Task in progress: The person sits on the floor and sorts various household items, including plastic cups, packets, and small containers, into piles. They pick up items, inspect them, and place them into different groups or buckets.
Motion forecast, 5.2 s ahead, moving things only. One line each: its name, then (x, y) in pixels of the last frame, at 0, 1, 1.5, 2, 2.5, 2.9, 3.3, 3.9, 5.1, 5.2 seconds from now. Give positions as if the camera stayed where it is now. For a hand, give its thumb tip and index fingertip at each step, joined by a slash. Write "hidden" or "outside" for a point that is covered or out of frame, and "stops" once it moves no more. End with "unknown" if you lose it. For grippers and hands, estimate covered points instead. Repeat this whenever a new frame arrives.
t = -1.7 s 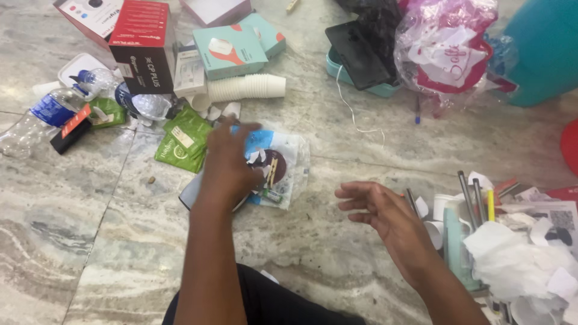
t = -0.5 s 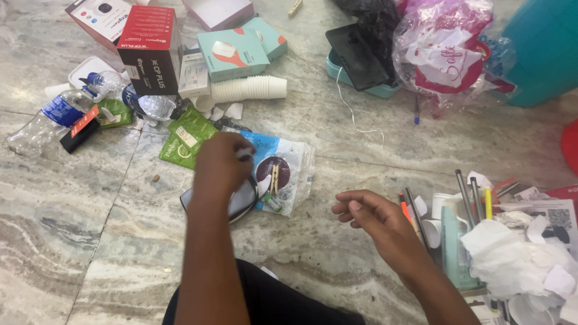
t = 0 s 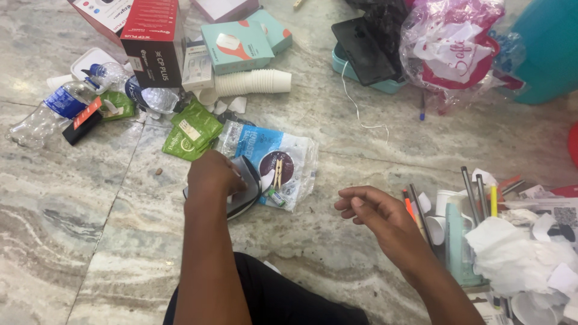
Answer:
white and black paper scraps: hidden hidden hidden (270, 163) (347, 176) (356, 180) (379, 179) (368, 173) (471, 170) (512, 176)
left hand: (245, 189)/(234, 180) (268, 164)/(274, 165) (275, 184)/(267, 173) (273, 170)/(266, 166) (340, 174)/(336, 170) (357, 190)/(358, 173) (374, 181)/(372, 163) (327, 157)/(364, 146) (440, 179)/(492, 150) (492, 183)/(549, 155)
right hand: (356, 201)/(341, 196) (353, 202)/(335, 201) (356, 198)/(337, 199) (355, 198)/(336, 199) (383, 184)/(357, 174) (364, 195)/(357, 188) (389, 187)/(380, 180) (397, 177)/(370, 158) outside/(519, 171) outside

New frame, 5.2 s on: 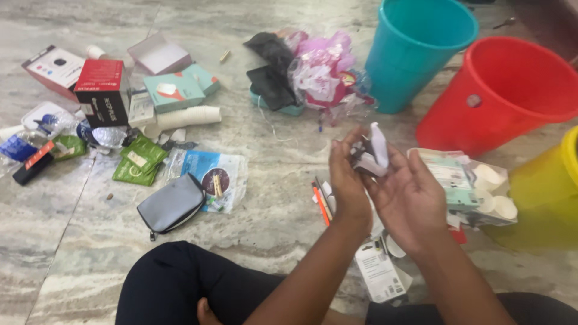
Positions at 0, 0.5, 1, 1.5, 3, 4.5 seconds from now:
white and black paper scraps: (370, 152) (445, 144) (416, 167) (390, 187) stops
left hand: (332, 145)/(364, 128) (422, 128)/(453, 116) (391, 132)/(410, 129) (368, 138)/(391, 130) (233, 142)/(233, 136) (184, 171)/(186, 159)
right hand: (416, 148)/(372, 137) (537, 146)/(468, 128) (492, 149)/(434, 145) (475, 151)/(425, 148) (272, 170)/(269, 160) (266, 187)/(264, 180)

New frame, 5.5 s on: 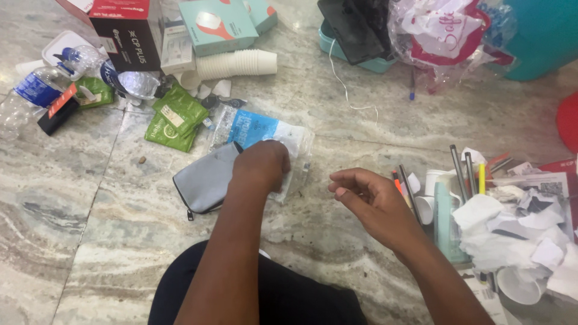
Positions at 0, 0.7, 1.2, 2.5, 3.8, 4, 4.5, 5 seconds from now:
wooden clothespin: hidden (330, 152) (376, 163) (370, 158) (431, 139) (491, 145) outside outside
small green sharpener: hidden (351, 158) hidden (347, 156) (299, 203) stops
left hand: (275, 185)/(284, 172) (354, 166)/(352, 142) (373, 128)/(381, 140) (330, 136)/(358, 139) (385, 133)/(433, 97) (466, 139)/(502, 106) outside outside
right hand: (338, 192)/(333, 179) (388, 153)/(356, 150) (408, 150)/(368, 146) (372, 171)/(366, 136) (552, 148)/(466, 118) outside/(550, 130) outside outside

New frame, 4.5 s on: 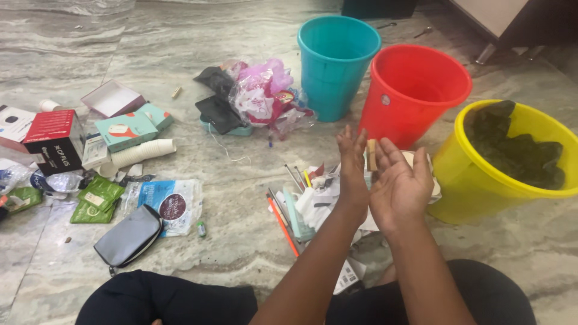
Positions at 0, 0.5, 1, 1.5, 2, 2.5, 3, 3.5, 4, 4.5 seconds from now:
wooden clothespin: (371, 154) (373, 162) (375, 171) stops
small green sharpener: (201, 228) (201, 228) (201, 228) hidden hidden hidden hidden hidden hidden (228, 196)
left hand: (337, 139)/(347, 129) (314, 144)/(320, 130) (232, 167)/(240, 150) (205, 173)/(209, 176) (203, 184)/(197, 187) (203, 209)/(199, 205) (199, 216)/(197, 213) (202, 217)/(200, 213) (203, 216)/(202, 214) (231, 202)/(222, 196)
right hand: (424, 149)/(378, 138) (411, 149)/(369, 135) (292, 171)/(260, 171) (245, 174)/(225, 179) (246, 169)/(228, 175) (237, 184)/(225, 190) (232, 196)/(226, 197) (229, 198)/(224, 199) (229, 199)/(224, 199) (238, 190)/(235, 187)

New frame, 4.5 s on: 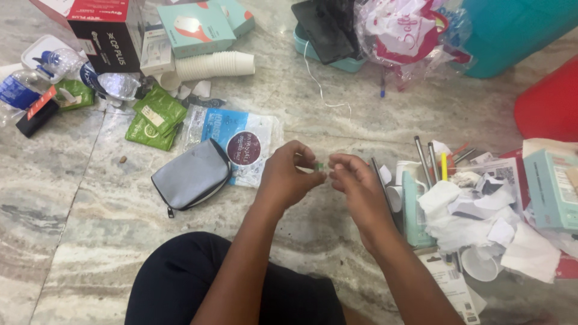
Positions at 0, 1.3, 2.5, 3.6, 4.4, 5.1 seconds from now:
small green sharpener: (320, 167) (389, 140) (340, 15) (319, 19) stops
left hand: (322, 176)/(308, 163) (374, 127)/(382, 120) outside (277, 86)/(298, 86) (332, 124)/(330, 108) (224, 153)/(217, 127)
right hand: (339, 165)/(330, 156) (423, 140)/(393, 121) outside (408, 84)/(337, 87) (367, 135)/(336, 123) (318, 177)/(311, 167)

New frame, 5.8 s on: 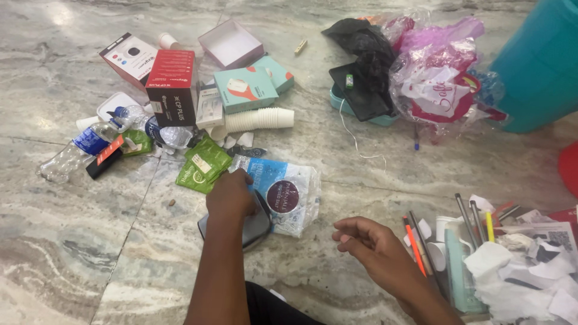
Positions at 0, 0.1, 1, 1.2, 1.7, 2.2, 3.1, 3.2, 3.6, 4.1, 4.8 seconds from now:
grey zippered pouch: (238, 223) (240, 226) (320, 192) (342, 193) (351, 191) (366, 187) (450, 122) (451, 114) (488, 72) (489, 59) (489, 59)
blue and white salt packet: (277, 193) (277, 193) (270, 189) (270, 187) (265, 197) stops
left hand: (253, 213)/(248, 183) (255, 217)/(249, 185) (301, 171)/(306, 169) (320, 187)/(326, 178) (281, 147)/(328, 160) (290, 152)/(323, 150) (397, 69)/(391, 95) (408, 61)/(387, 93) (476, 3)/(450, 25) (443, 67)/(422, 69) (339, 149)/(336, 136)
right hand: (343, 240)/(337, 228) (342, 240)/(336, 229) (354, 224)/(348, 211) (366, 214)/(359, 204) (410, 196)/(382, 186) (458, 185)/(405, 171) (544, 118)/(507, 121) (538, 114)/(503, 118) (559, 76)/(514, 84) (492, 110)/(459, 120) (425, 176)/(392, 169)

